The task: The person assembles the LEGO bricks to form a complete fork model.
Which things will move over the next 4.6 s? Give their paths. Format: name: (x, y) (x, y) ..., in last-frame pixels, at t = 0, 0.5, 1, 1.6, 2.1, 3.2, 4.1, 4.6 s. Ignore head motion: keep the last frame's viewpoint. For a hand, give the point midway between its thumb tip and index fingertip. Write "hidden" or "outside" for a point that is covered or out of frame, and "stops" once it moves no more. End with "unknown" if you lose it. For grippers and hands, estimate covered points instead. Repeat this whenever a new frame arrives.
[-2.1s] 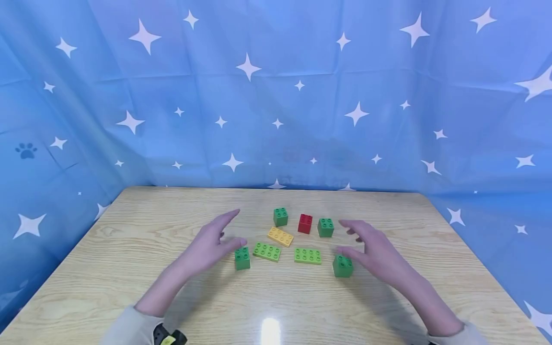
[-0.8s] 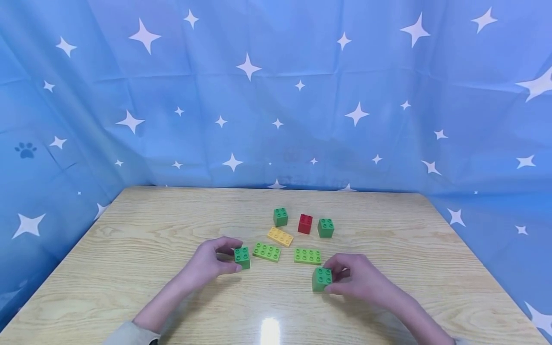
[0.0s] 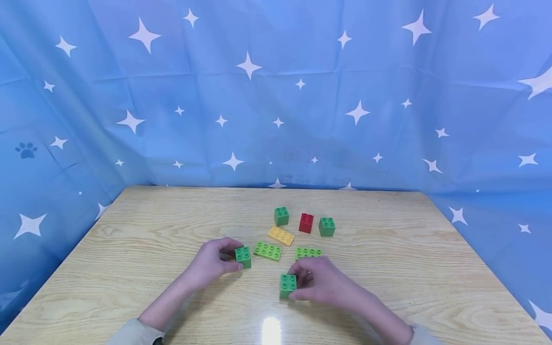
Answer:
green square LEGO brick: (243, 257) (246, 261) (263, 267) (274, 272) (276, 271) stops
left hand: (249, 258) (253, 261) (270, 268) (282, 273) (284, 270) (288, 272) (289, 272) (283, 269)

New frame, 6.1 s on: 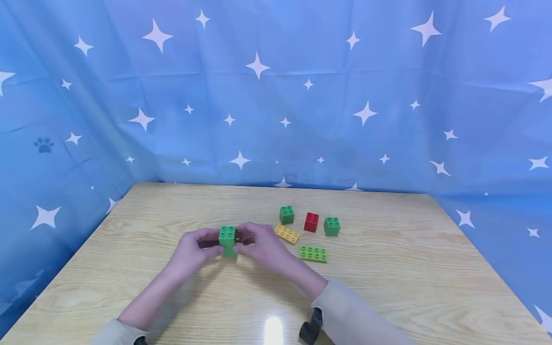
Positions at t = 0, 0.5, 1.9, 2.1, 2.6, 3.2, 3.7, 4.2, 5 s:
green square LEGO brick: (228, 237) (214, 234) stops
green square LEGO brick: (229, 252) (216, 249) stops
lime green flat LEGO plate: (274, 247) (274, 247) (274, 247) (274, 247) (274, 247) (274, 247) (276, 248) (275, 250) (280, 261)
left hand: (231, 242) (218, 239) (231, 240) (245, 243) (269, 248) (280, 244) (279, 245) (276, 249) (281, 259)
right hand: (239, 241) (226, 239) (278, 241) (292, 240) (324, 241) (330, 246) (326, 252) (323, 256) (316, 264)

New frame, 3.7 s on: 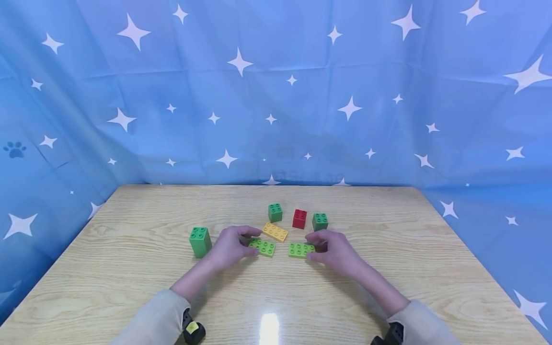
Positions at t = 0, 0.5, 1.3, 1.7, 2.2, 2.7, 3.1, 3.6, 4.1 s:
lime green flat LEGO plate: (262, 247) (262, 249) (267, 259) (268, 260) (268, 261) (268, 260) (268, 261) (268, 260) hidden
lime green flat LEGO plate: (302, 250) (300, 250) (295, 260) stops
left hand: (266, 243) (264, 248) (269, 258) stops
right hand: (314, 249) (310, 253) (304, 261) (303, 262) (302, 262) (302, 263) (302, 262) (311, 244) (318, 231)

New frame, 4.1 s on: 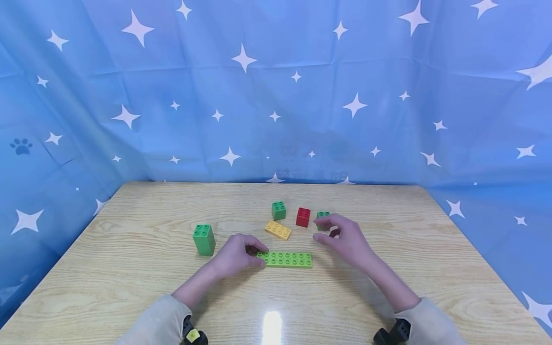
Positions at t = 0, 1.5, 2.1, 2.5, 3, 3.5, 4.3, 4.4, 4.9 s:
green square LEGO brick: (323, 218) (324, 222) (317, 240) (312, 250) (310, 252) (308, 253) stops
right hand: (322, 230) (332, 220) (326, 238) (320, 249) (318, 251) (316, 252) (313, 253) stops

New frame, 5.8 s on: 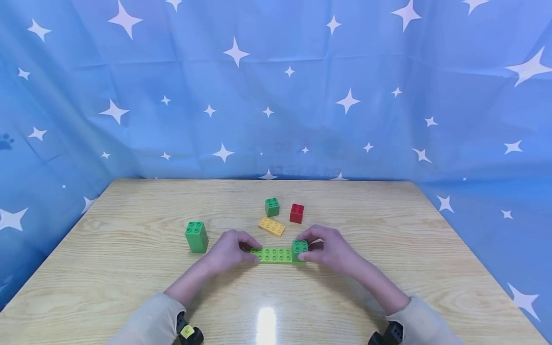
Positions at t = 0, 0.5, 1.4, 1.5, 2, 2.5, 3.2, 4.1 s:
red square LEGO brick: (297, 213) (297, 213) (297, 213) (297, 213) (297, 213) (300, 213) (295, 215) (282, 245)
right hand: (305, 249) (304, 250) (308, 202) (306, 203) (302, 207) (306, 208) (302, 214) (286, 244)

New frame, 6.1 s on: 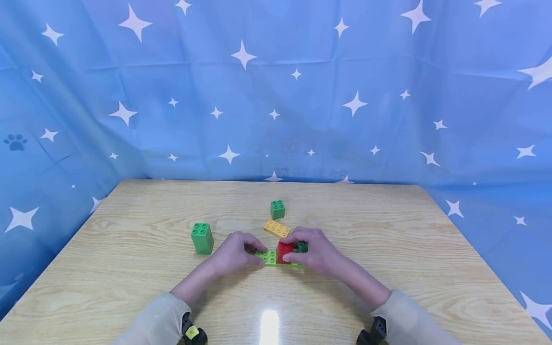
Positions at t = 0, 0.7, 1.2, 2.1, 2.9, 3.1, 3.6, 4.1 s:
left hand: (272, 258) (273, 257) (273, 258) (271, 258) (268, 232) (271, 216) (285, 204) (283, 206)

